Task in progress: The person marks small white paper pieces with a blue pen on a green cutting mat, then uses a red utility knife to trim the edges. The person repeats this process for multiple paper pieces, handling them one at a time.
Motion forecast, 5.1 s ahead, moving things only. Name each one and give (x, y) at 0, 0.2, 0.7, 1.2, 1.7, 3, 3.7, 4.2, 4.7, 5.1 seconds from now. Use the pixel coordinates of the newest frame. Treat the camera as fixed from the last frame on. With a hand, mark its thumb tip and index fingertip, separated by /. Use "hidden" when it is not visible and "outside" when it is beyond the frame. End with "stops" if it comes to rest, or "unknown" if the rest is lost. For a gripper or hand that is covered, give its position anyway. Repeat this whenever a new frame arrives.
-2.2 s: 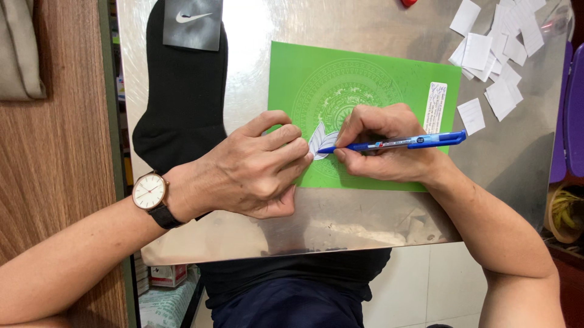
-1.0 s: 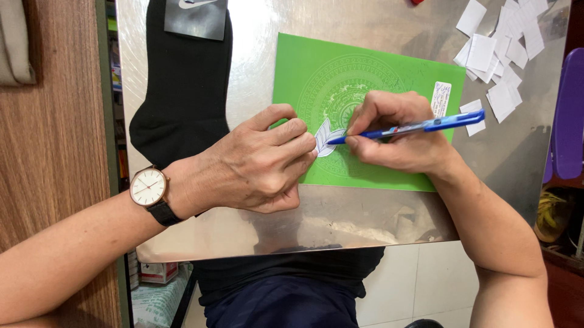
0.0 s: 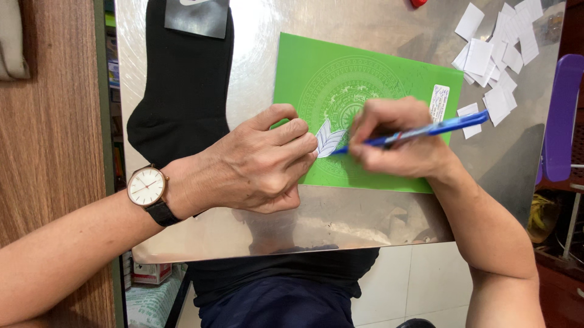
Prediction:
blue ballpoint pen: (411, 134) (412, 129) (403, 128) (401, 129) (408, 137) (398, 127) (388, 142) (391, 137) (390, 139) (392, 145)
leaf-shaped white paper cutout: (328, 139) (326, 140) (327, 140) (327, 141) (323, 142) (315, 138) stops
right hand: (353, 145)/(363, 142) (354, 136)/(366, 132) (347, 132)/(358, 128) (346, 130)/(359, 127) (352, 139)/(360, 134) (349, 127)/(347, 114) (336, 142)/(347, 134) (338, 131)/(350, 125) (337, 138)/(349, 131) (339, 146)/(352, 139)

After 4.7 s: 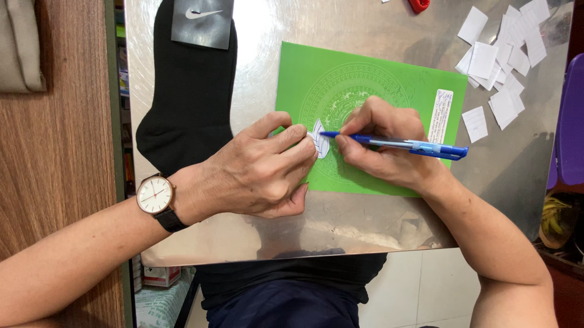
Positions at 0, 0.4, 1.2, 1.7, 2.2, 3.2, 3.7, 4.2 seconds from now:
blue ballpoint pen: (394, 143) (397, 150) (396, 142) (397, 149) (396, 151) (396, 143) (396, 143) (411, 135)
right hand: (341, 143)/(353, 136) (343, 151)/(356, 143) (341, 138)/(353, 131) (343, 155)/(357, 149) (341, 156)/(355, 151) (341, 140)/(354, 135) (339, 141)/(353, 136) (350, 146)/(363, 141)

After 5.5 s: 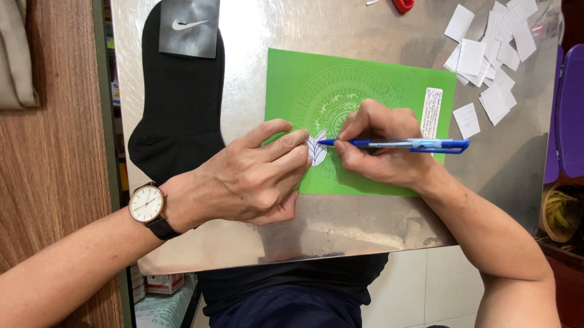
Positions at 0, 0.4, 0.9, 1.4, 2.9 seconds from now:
blue ballpoint pen: (394, 144) (390, 147) (396, 142) (398, 139) (400, 156)
left hand: (291, 187)/(297, 161) (291, 186)/(298, 161) (291, 187)/(297, 161) (289, 188)/(301, 157) (289, 193)/(306, 151)
right hand: (338, 148)/(352, 140) (335, 146)/(348, 138) (341, 134)/(356, 129) (342, 134)/(357, 129) (342, 159)/(356, 152)

